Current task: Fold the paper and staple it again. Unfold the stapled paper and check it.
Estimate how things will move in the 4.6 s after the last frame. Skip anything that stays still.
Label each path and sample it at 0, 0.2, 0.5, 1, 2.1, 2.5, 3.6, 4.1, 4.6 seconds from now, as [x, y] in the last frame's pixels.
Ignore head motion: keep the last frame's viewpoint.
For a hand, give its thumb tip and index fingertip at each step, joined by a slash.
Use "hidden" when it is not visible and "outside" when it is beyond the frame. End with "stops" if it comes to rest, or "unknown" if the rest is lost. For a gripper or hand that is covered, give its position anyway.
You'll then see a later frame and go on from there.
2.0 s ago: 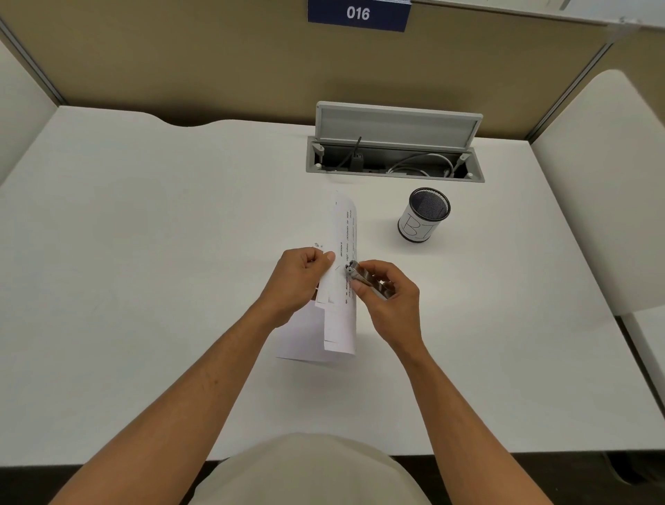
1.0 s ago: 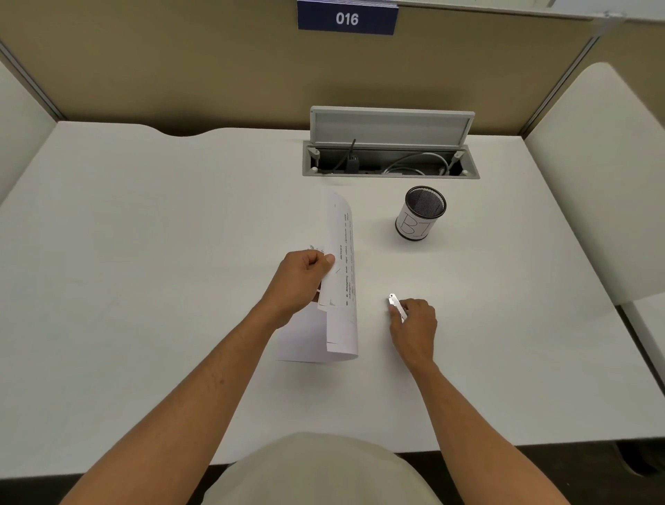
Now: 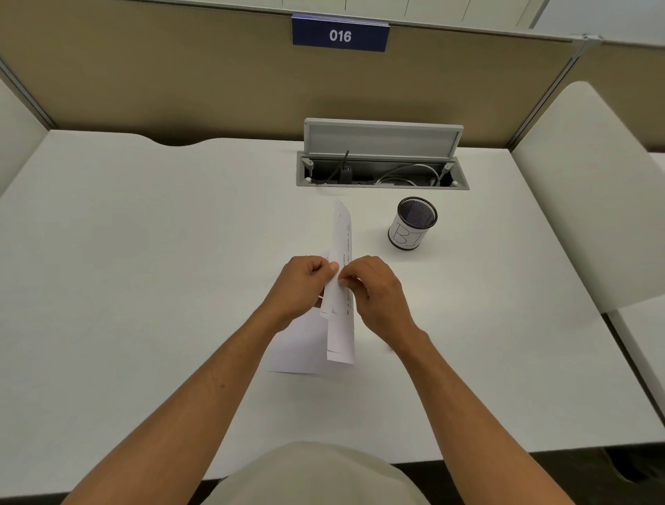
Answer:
stack of printed paper sheets: [338, 297] [337, 296] [336, 297] [327, 311] [327, 312] [327, 310] [318, 292] [321, 281] [320, 286]
left hand: [334, 262]/[332, 283] [333, 259]/[331, 282] [330, 259]/[334, 279] [340, 258]/[349, 268] [335, 284]/[337, 288] [333, 281]/[335, 282] [328, 239]/[327, 248] [329, 234]/[330, 241] [329, 238]/[331, 247]
right hand: [350, 274]/[346, 276] [348, 274]/[346, 276] [343, 278]/[341, 280] [352, 271]/[351, 273] [341, 284]/[341, 287] [342, 284]/[341, 284] [419, 221]/[416, 225] [420, 208]/[424, 209] [424, 214]/[426, 208]

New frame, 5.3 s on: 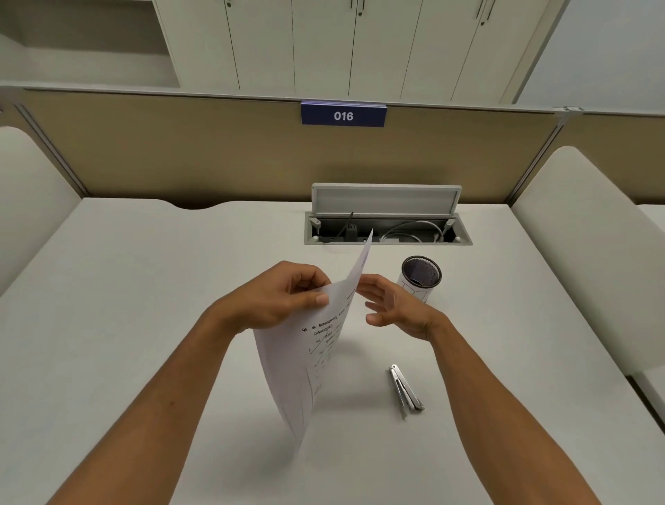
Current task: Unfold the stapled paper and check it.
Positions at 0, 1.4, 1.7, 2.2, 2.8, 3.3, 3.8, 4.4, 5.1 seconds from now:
stack of printed paper sheets: [308, 344] [346, 315] [341, 314] [336, 302] [332, 318] [331, 314] [312, 288] [329, 301] [332, 300]
left hand: [328, 292]/[331, 298] [266, 255]/[253, 227] [297, 305]/[288, 279] [289, 289]/[275, 272] [296, 321]/[289, 298] [298, 321]/[288, 298] [286, 306]/[280, 291] [265, 315]/[256, 299] [271, 316]/[266, 296]
right hand: [363, 323]/[353, 284] [388, 315]/[384, 293] [380, 313]/[378, 292] [368, 306]/[379, 285] [370, 332]/[377, 304] [362, 334]/[369, 308] [366, 337]/[396, 324] [381, 333]/[385, 317] [386, 317]/[390, 302]

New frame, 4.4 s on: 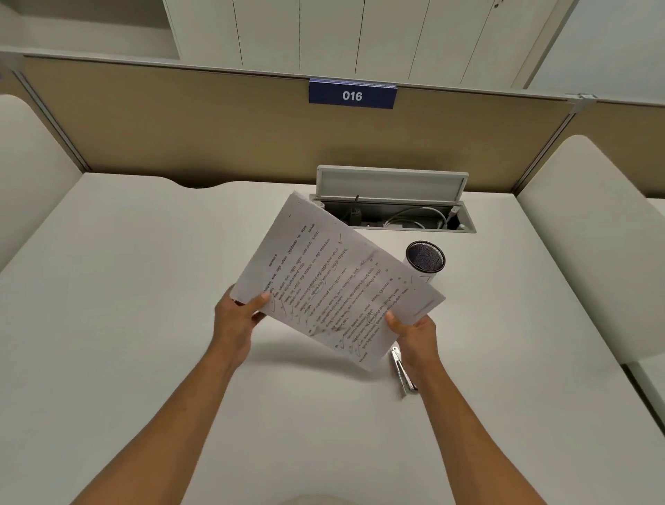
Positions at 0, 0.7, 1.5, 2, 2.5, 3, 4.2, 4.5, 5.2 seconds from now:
stack of printed paper sheets: [335, 283] [337, 282] [336, 300] [333, 306] [333, 319] [333, 322] [301, 303] [305, 293] [308, 285]
small metal stapler: [402, 371] [402, 371] [402, 371] [402, 371] [402, 371] [402, 371] [370, 365] [335, 382] [317, 385]
left hand: [271, 295]/[262, 279] [277, 296]/[272, 276] [281, 307]/[278, 291] [270, 295]/[269, 281] [278, 308]/[279, 294] [284, 325]/[290, 315] [277, 314]/[277, 304] [279, 308]/[278, 299] [285, 303]/[281, 291]
right hand: [385, 316]/[389, 301] [390, 301]/[395, 286] [388, 319]/[390, 304] [389, 317]/[390, 301] [392, 328]/[386, 316] [392, 319]/[388, 308] [379, 379]/[374, 368] [339, 394]/[331, 377] [323, 368]/[306, 380]

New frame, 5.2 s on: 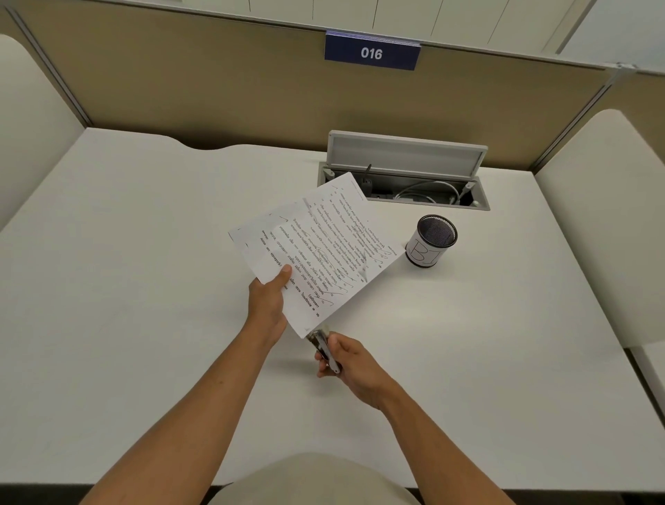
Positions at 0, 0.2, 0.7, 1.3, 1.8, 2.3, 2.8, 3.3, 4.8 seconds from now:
stack of printed paper sheets: [317, 253] [317, 254] [320, 252] [323, 253] [318, 262] [322, 265] [335, 266] [345, 255] [322, 293]
small metal stapler: [324, 350] [321, 348] [318, 346] [316, 345] [388, 336] [399, 325] [409, 333] stops
left hand: [293, 270]/[289, 258] [294, 272]/[290, 259] [295, 270]/[292, 258] [298, 270]/[294, 258] [291, 271]/[289, 260] [289, 261]/[290, 252] [304, 241]/[316, 241] [280, 225]/[267, 211] [284, 267]/[279, 271]
right hand: [328, 335]/[311, 346] [322, 335]/[308, 344] [316, 335]/[305, 343] [316, 337]/[308, 343] [380, 339]/[384, 333] [389, 329]/[410, 313] [381, 247]/[378, 242] [388, 258]/[387, 256] [359, 282]/[367, 273]

